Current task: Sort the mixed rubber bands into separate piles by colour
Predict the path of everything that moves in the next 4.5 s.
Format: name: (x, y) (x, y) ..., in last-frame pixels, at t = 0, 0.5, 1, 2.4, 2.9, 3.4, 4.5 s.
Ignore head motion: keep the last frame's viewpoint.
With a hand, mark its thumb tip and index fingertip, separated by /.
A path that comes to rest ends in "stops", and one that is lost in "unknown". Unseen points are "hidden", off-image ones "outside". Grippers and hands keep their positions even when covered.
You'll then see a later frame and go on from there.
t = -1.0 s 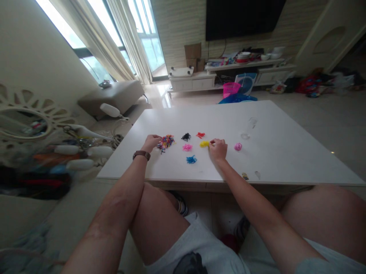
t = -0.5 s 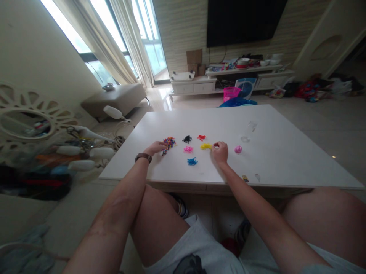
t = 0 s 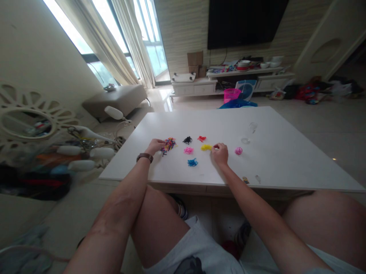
red rubber band: hidden hidden hidden (197, 149) (205, 140) (204, 138) hidden
left hand: (168, 146)/(167, 145) (170, 143)/(168, 141) (189, 151)/(190, 148) (185, 149)/(184, 150) (173, 141)/(173, 141) (163, 147)/(163, 146) (167, 145)/(165, 146)
right hand: (214, 148)/(214, 149) (214, 148)/(214, 149) (202, 154)/(200, 154) (201, 157)/(197, 151) (206, 144)/(204, 141) (203, 139)/(203, 140) (200, 151)/(198, 150)

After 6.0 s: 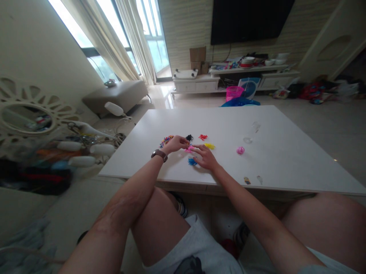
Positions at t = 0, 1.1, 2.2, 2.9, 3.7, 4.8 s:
left hand: (189, 147)/(190, 146) (190, 148)/(190, 145) (187, 154)/(187, 150) (193, 151)/(192, 149) (193, 148)/(190, 148) (196, 151)/(194, 152)
right hand: (193, 158)/(189, 149) (194, 156)/(190, 147) (206, 143)/(204, 141) (198, 149)/(197, 147) (193, 160)/(193, 161) (200, 153)/(198, 154)

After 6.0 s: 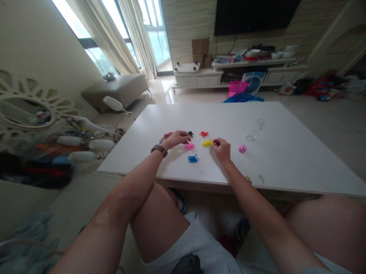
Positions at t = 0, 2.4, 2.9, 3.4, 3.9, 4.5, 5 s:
small bunch of mixed rubber bands: hidden hidden hidden hidden hidden (162, 139) (184, 144)
left hand: (192, 139)/(190, 140) (171, 138)/(170, 136) (162, 130)/(162, 132) (158, 133)/(159, 130) (160, 134)/(159, 131) (165, 135)/(166, 132) (190, 139)/(191, 141)

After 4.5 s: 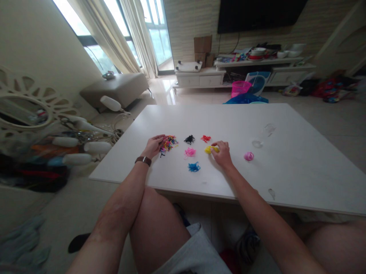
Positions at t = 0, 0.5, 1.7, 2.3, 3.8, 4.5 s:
small bunch of mixed rubber bands: (161, 143) (185, 150) (196, 154) (195, 155) hidden hidden
left hand: (165, 139)/(165, 136) (192, 144)/(192, 146) (204, 149)/(202, 152) (204, 149)/(200, 152) (204, 156)/(206, 158) (198, 151)/(196, 153)
right hand: (212, 148)/(212, 148) (208, 149)/(209, 149) (205, 151)/(206, 154) (212, 146)/(212, 149) (217, 139)/(217, 142) (203, 142)/(200, 143)

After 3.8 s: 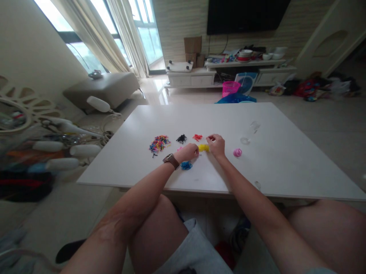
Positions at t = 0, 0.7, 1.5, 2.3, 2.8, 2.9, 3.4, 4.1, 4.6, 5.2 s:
black rubber band: hidden (190, 146) (184, 137) hidden hidden hidden hidden hidden hidden hidden
left hand: (196, 155)/(198, 156) (189, 149)/(188, 151) (180, 142)/(179, 145) (186, 147)/(185, 149) (177, 143)/(182, 141) (177, 144)/(182, 141) (182, 149)/(186, 146) (182, 151)/(185, 145) (177, 149)/(182, 145) (183, 146)/(185, 149)
right hand: (208, 138)/(208, 140) (194, 141)/(192, 142) (183, 137)/(184, 139) (188, 148)/(186, 148) (185, 151)/(184, 154) (187, 150)/(185, 152) (184, 150)/(183, 150) (185, 153)/(185, 153) (186, 150)/(185, 151) (181, 151)/(179, 149)

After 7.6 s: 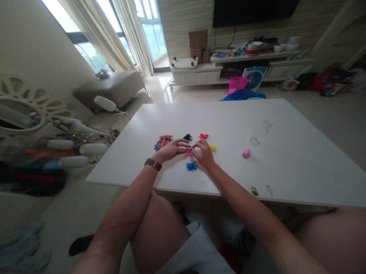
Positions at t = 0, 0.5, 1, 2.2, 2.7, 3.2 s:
blue rubber band: (190, 148) (191, 149) (191, 148) (194, 161) hidden hidden
left hand: (187, 150)/(189, 144) (185, 148)/(187, 147) (190, 152)/(190, 152) (186, 146)/(188, 148) (189, 154)/(193, 147) (191, 152)/(193, 148)
right hand: (193, 148)/(193, 150) (193, 148)/(193, 150) (192, 148)/(192, 150) (195, 160)/(194, 163) (192, 160)/(188, 156) (191, 160)/(187, 153)

